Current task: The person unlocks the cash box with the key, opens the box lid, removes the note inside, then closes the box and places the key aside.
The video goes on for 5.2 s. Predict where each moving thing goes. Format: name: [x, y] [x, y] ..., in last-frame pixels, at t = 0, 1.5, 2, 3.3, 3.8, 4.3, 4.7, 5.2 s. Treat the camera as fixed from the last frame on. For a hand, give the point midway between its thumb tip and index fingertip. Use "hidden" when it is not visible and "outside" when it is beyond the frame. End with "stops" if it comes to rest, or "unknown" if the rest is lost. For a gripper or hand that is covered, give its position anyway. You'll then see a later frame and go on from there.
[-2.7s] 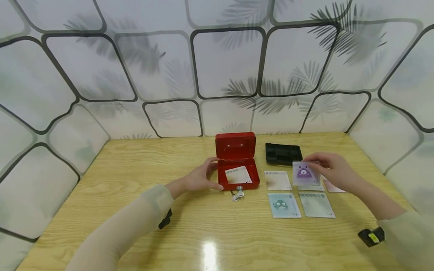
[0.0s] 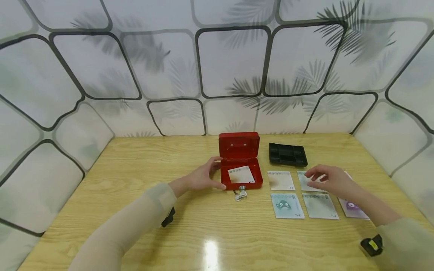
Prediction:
white and brown note card: [241, 175] [239, 176] [239, 176] [242, 175] [242, 175] [248, 166] [271, 168] [300, 189]
right hand: [305, 179] [236, 172] [235, 174] [237, 168] [237, 168] [245, 157] [267, 156] [295, 176]

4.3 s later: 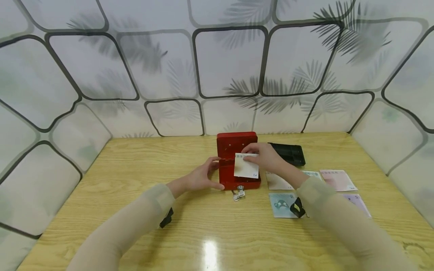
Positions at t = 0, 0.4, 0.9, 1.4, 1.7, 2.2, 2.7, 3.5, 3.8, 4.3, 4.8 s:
white and brown note card: [246, 166] [269, 168] [298, 188] [297, 221] [295, 232] [296, 236] stops
right hand: [243, 157] [265, 156] [293, 175] [288, 205] [284, 217] [284, 224] [286, 227] [285, 185] [290, 167] [289, 149] [283, 153]

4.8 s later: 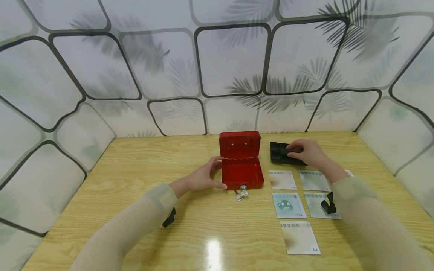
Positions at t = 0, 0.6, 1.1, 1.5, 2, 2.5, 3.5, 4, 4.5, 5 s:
black plastic coin tray: [287, 154] [285, 154] [288, 150] [290, 153] [276, 162] [248, 167] [238, 171] [238, 171] [238, 171] [242, 170]
left hand: [226, 171] [225, 171] [226, 171] [225, 171] [225, 171] [225, 171] [225, 171] [225, 171] [225, 171] [217, 160]
right hand: [287, 152] [286, 155] [289, 152] [292, 155] [279, 166] [251, 169] [240, 173] [239, 174] [239, 174] [255, 154]

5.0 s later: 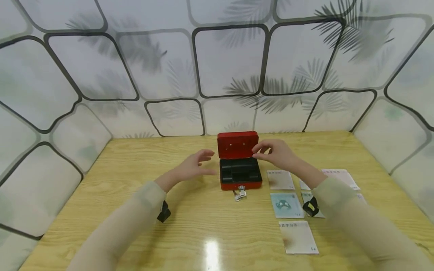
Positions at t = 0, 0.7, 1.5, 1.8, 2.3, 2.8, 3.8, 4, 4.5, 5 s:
red metal cash box: [239, 158] [239, 158] [240, 158] [240, 162] [240, 171] stops
left hand: [215, 161] [223, 136] [222, 144] [223, 156] [224, 177] [224, 183] [231, 162] [233, 164] stops
right hand: [253, 154] [255, 132] [256, 142] [257, 154] [257, 176] [257, 180] [257, 180] [257, 179] [258, 178] [249, 193]

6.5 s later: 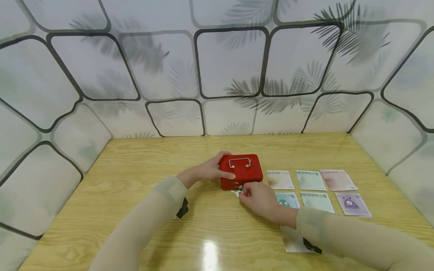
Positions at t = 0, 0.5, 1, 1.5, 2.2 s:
small silver keys on a ring: [238, 193] [239, 194] [246, 196] [240, 207] [236, 209]
right hand: [242, 197] [243, 199] [249, 203] [243, 211] [242, 208]

